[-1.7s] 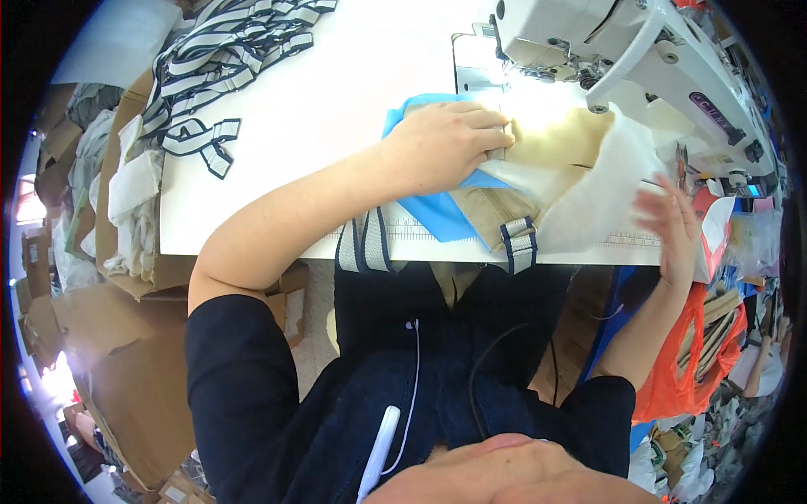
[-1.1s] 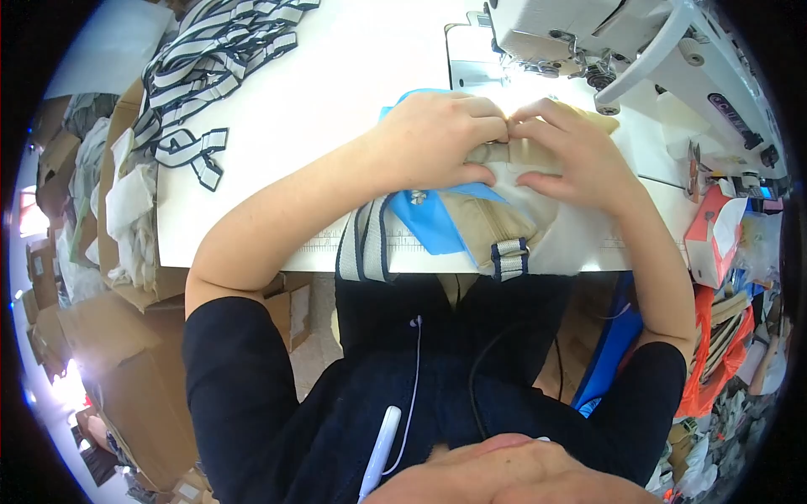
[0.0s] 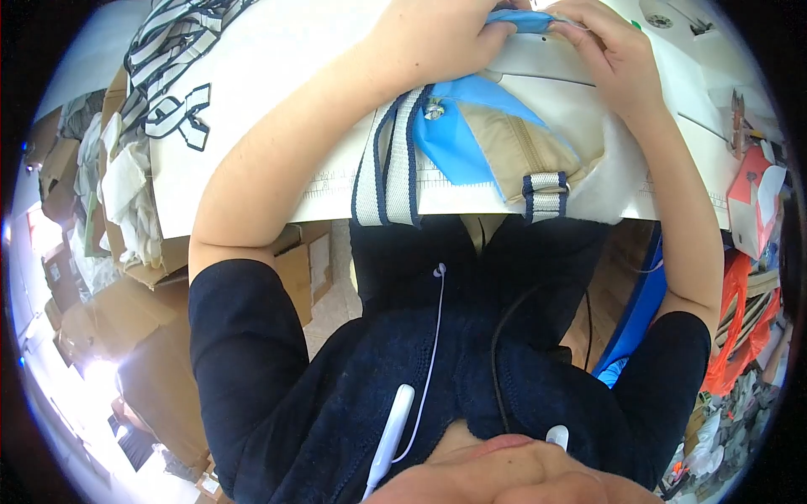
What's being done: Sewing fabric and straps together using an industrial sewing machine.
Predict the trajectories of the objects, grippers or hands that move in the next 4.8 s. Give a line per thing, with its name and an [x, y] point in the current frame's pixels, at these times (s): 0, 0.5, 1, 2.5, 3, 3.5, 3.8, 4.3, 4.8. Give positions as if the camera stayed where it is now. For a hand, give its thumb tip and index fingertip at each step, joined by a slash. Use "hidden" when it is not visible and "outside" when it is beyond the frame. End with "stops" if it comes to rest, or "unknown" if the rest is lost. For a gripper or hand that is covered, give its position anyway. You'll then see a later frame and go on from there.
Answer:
beige and blue fabric bag with striped strap: [511, 116] [520, 124] [513, 117] [518, 113] [509, 109] [507, 103] [507, 98] [507, 76] [504, 75]
left hand: [499, 25]/[508, 10] [483, 46]/[517, 37] [488, 54]/[506, 42] [487, 37]/[529, 29] [487, 45]/[515, 36] [483, 34]/[514, 26] [487, 27]/[507, 19] outside outside
right hand: [556, 36]/[553, 22] [560, 73]/[550, 60] [565, 80]/[552, 69] [581, 63]/[559, 56] [574, 79]/[544, 58] [578, 71]/[544, 47] [577, 63]/[545, 36] [581, 38]/[547, 10] [587, 45]/[554, 10]

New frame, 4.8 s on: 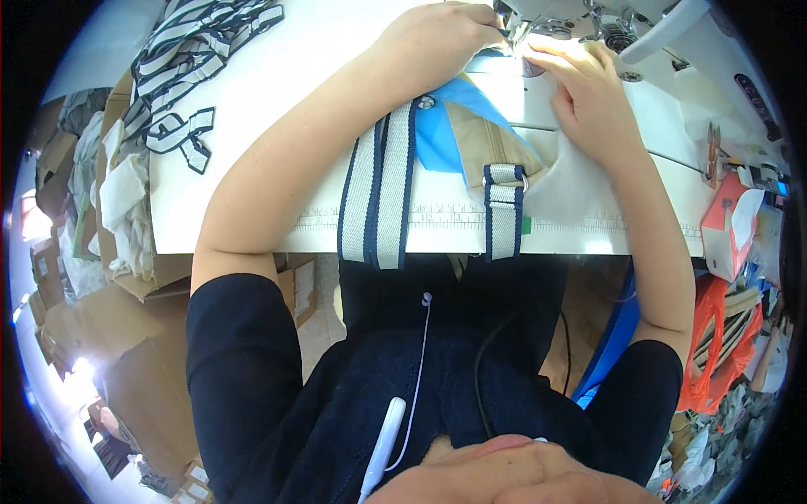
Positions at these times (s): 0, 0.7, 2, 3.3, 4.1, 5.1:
beige and blue fabric bag with striped strap: [485, 120] [488, 134] [495, 151] [493, 147] [492, 145] [484, 126]
left hand: [479, 44]/[495, 42] [456, 49]/[491, 41] [464, 85]/[508, 78] [462, 71]/[505, 66] [473, 77]/[500, 68] [469, 56]/[493, 44]
right hand: [567, 89]/[537, 55] [547, 89]/[537, 62] [522, 116]/[536, 75] [550, 92]/[541, 86] [551, 101]/[533, 91] [553, 85]/[529, 66]

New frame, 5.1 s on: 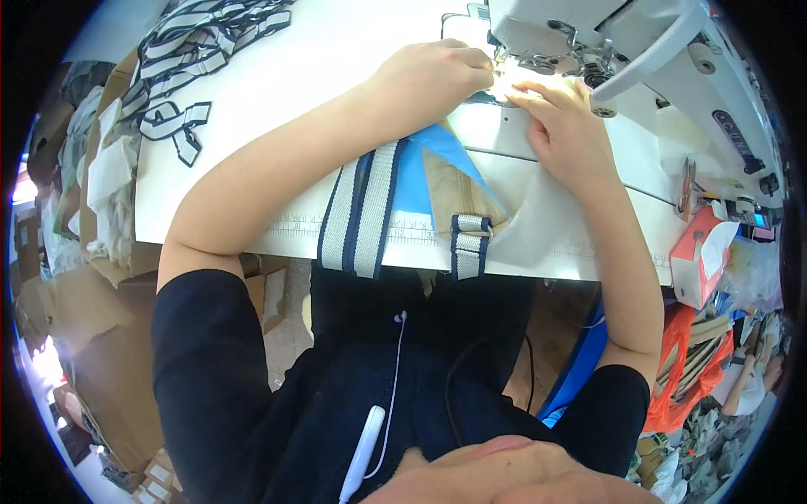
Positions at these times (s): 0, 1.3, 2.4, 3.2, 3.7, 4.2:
beige and blue fabric bag with striped strap: [464, 151] [456, 142] [461, 104] [499, 119] [471, 98] [485, 109]
left hand: [459, 84]/[483, 75] [450, 85]/[481, 65] [302, 21]/[318, 1] [486, 133]/[500, 107] [395, 109]/[446, 81] [437, 140]/[479, 110]
right hand: [535, 118]/[515, 98] [517, 242]/[538, 204] [563, 163]/[567, 153] [563, 213]/[593, 199] [572, 132]/[587, 121] [504, 152]/[530, 119]

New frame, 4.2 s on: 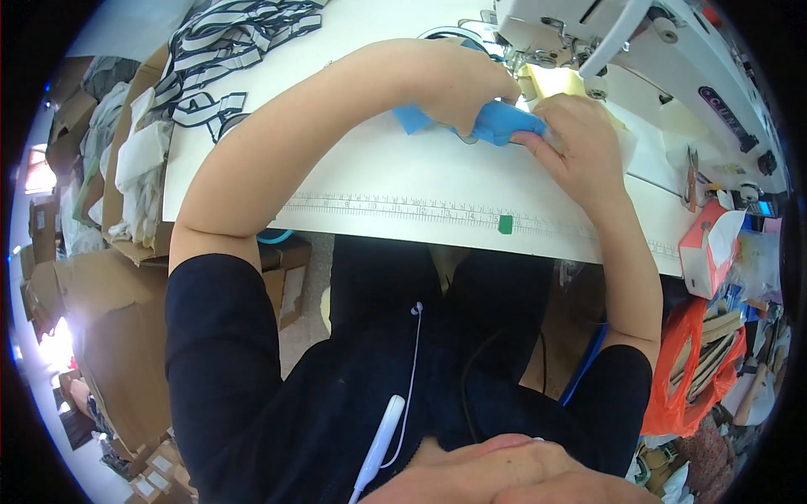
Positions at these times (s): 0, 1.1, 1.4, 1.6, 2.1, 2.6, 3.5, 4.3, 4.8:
beige and blue fabric bag with striped strap: [498, 103] [497, 104] [498, 95] [496, 95] [495, 87] [494, 89] [496, 94] [496, 95] [495, 85]
left hand: [455, 132]/[493, 106] [479, 124]/[495, 93] [475, 92]/[489, 85] [467, 108]/[486, 103] [482, 125]/[507, 115] [488, 123]/[504, 113] [495, 116]/[504, 102] [494, 114]/[502, 102] [498, 105]/[500, 95]
right hand: [516, 141]/[538, 111] [519, 144]/[534, 115] [541, 122]/[546, 114] [538, 126]/[534, 125] [551, 144]/[544, 136] [541, 156]/[525, 146] [537, 143]/[534, 115] [538, 140]/[529, 116] [536, 139]/[526, 123]

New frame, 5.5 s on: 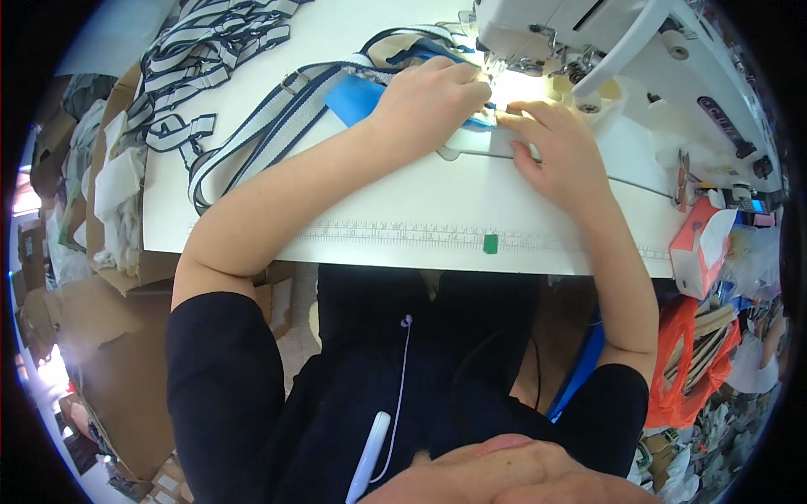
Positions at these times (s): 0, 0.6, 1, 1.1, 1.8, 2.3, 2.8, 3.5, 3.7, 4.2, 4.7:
beige and blue fabric bag with striped strap: [469, 83] [471, 84] [467, 74] [467, 75] [458, 67] [459, 67] [465, 94] [473, 94] stops
left hand: [470, 106]/[470, 98] [467, 103]/[476, 96] [476, 95]/[480, 84] [475, 103]/[480, 91] [465, 79]/[467, 74] [467, 78]/[470, 66] [448, 123]/[476, 114] [454, 122]/[482, 110] stops
right hand: [519, 143]/[508, 124] [524, 149]/[508, 122] [524, 138]/[506, 113] [525, 138]/[507, 113] [531, 114]/[508, 82] [535, 120]/[511, 85] [505, 153]/[504, 121] [506, 154]/[513, 120] [504, 154]/[515, 121] [504, 153]/[516, 117] [511, 151]/[515, 122]

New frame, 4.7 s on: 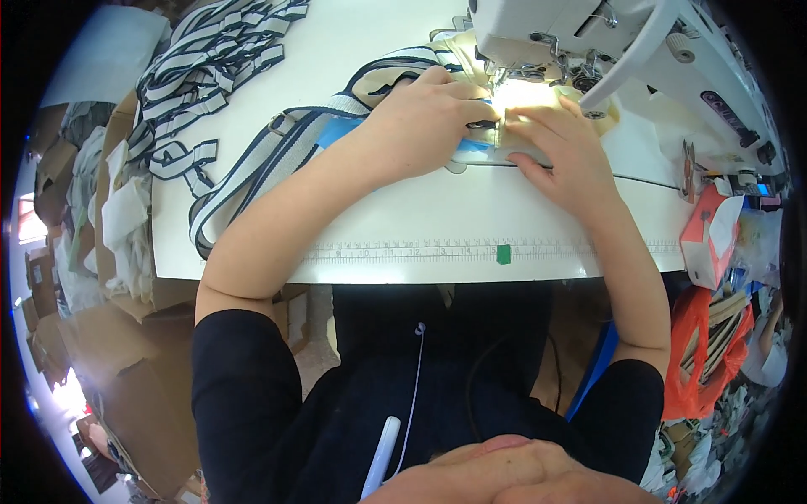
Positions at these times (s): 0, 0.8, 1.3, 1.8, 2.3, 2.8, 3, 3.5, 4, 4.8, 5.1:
beige and blue fabric bag with striped strap: [474, 98] [470, 95] [475, 89] [468, 82] [460, 63] [453, 64] [460, 68] [456, 64] [444, 60] outside hidden
left hand: [455, 127]/[483, 114] [474, 127]/[479, 111] [480, 117]/[480, 106] [477, 110]/[477, 99] [476, 90]/[475, 84] [450, 95]/[472, 94] [455, 87]/[473, 86] [454, 84]/[470, 81] [457, 78]/[468, 71] unknown
right hand: [515, 154]/[516, 125] [520, 154]/[511, 128] [515, 154]/[513, 127] [513, 153]/[509, 124] [510, 138]/[504, 106] [516, 139]/[503, 111] [521, 131]/[507, 101] [520, 123]/[505, 90] [523, 124]/[510, 94] [537, 121]/[527, 106] [525, 121]/[515, 104]

